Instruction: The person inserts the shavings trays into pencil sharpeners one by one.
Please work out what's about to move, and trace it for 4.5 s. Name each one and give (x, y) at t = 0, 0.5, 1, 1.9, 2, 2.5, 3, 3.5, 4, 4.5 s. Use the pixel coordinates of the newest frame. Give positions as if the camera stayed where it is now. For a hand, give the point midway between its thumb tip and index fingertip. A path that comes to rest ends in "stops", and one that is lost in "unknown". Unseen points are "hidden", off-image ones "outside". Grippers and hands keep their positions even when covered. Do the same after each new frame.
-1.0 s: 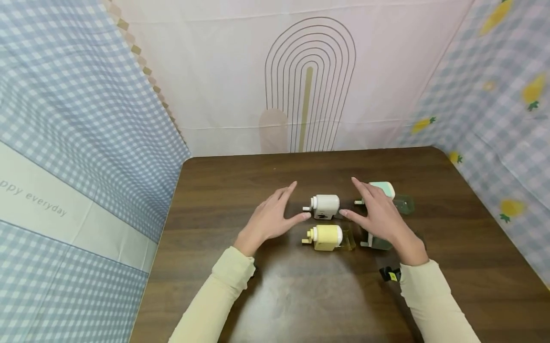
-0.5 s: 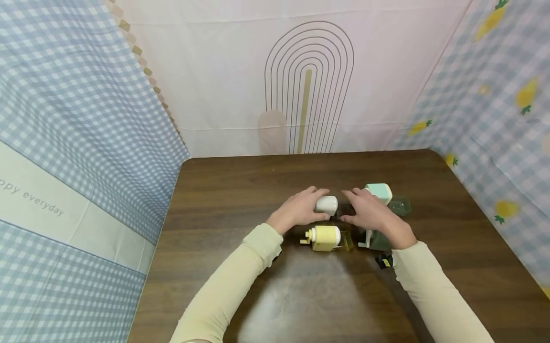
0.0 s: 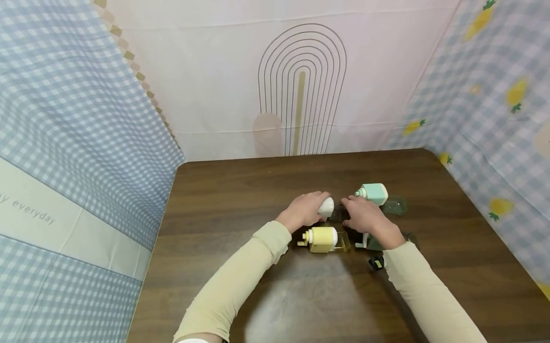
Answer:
right hand: (343, 212) (341, 211) (341, 210) (337, 212) (336, 211) (334, 211) (333, 214) (331, 214) stops

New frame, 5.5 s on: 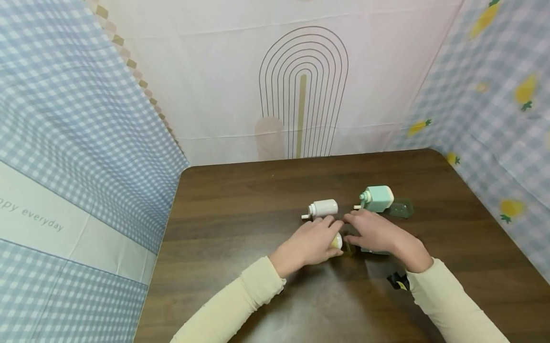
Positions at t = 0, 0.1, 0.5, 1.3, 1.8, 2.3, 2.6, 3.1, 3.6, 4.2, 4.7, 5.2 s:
left hand: (344, 239) (342, 242) (337, 244) (333, 245) stops
right hand: (344, 232) (344, 235) (347, 245) (346, 245) (339, 245) (341, 245) (340, 247) (337, 247) (333, 247) (330, 246) (325, 246) (325, 245)

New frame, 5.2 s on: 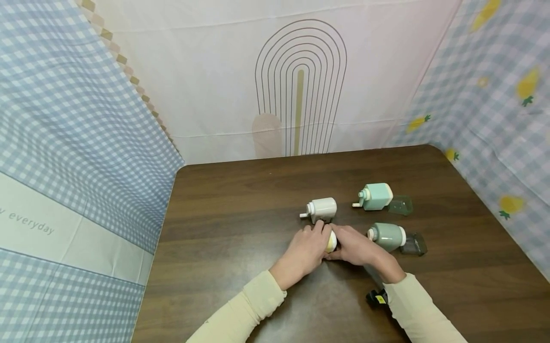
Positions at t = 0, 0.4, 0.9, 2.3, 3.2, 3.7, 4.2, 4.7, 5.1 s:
left hand: (329, 241) (330, 242) (329, 243) (334, 242) (340, 217) (369, 226) (401, 238) (398, 238) (395, 239)
right hand: (324, 244) (324, 245) (324, 244) (345, 239) (391, 224) (405, 230) (412, 240) (416, 243) (414, 244)

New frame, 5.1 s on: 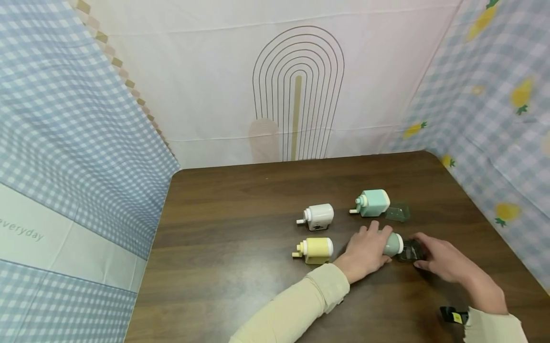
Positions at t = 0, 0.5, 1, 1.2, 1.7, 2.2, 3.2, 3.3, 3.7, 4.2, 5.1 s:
right hand: (412, 251) (406, 250) (404, 250) (404, 251) (402, 248) (397, 252) (396, 253) (395, 253) (395, 253) (395, 252) (389, 252)

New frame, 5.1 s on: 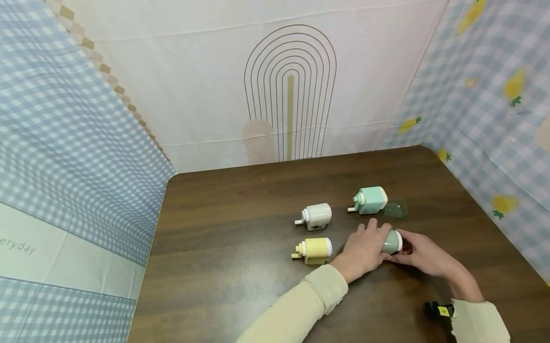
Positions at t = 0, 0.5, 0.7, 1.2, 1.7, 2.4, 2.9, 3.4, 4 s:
left hand: (393, 243) (392, 244) (393, 243) (397, 241) (399, 232) (359, 198) (352, 194) (375, 191) (380, 199)
right hand: (389, 249) (385, 246) (386, 245) (388, 243) (396, 234) (377, 209) (373, 204) (388, 193) (393, 202)

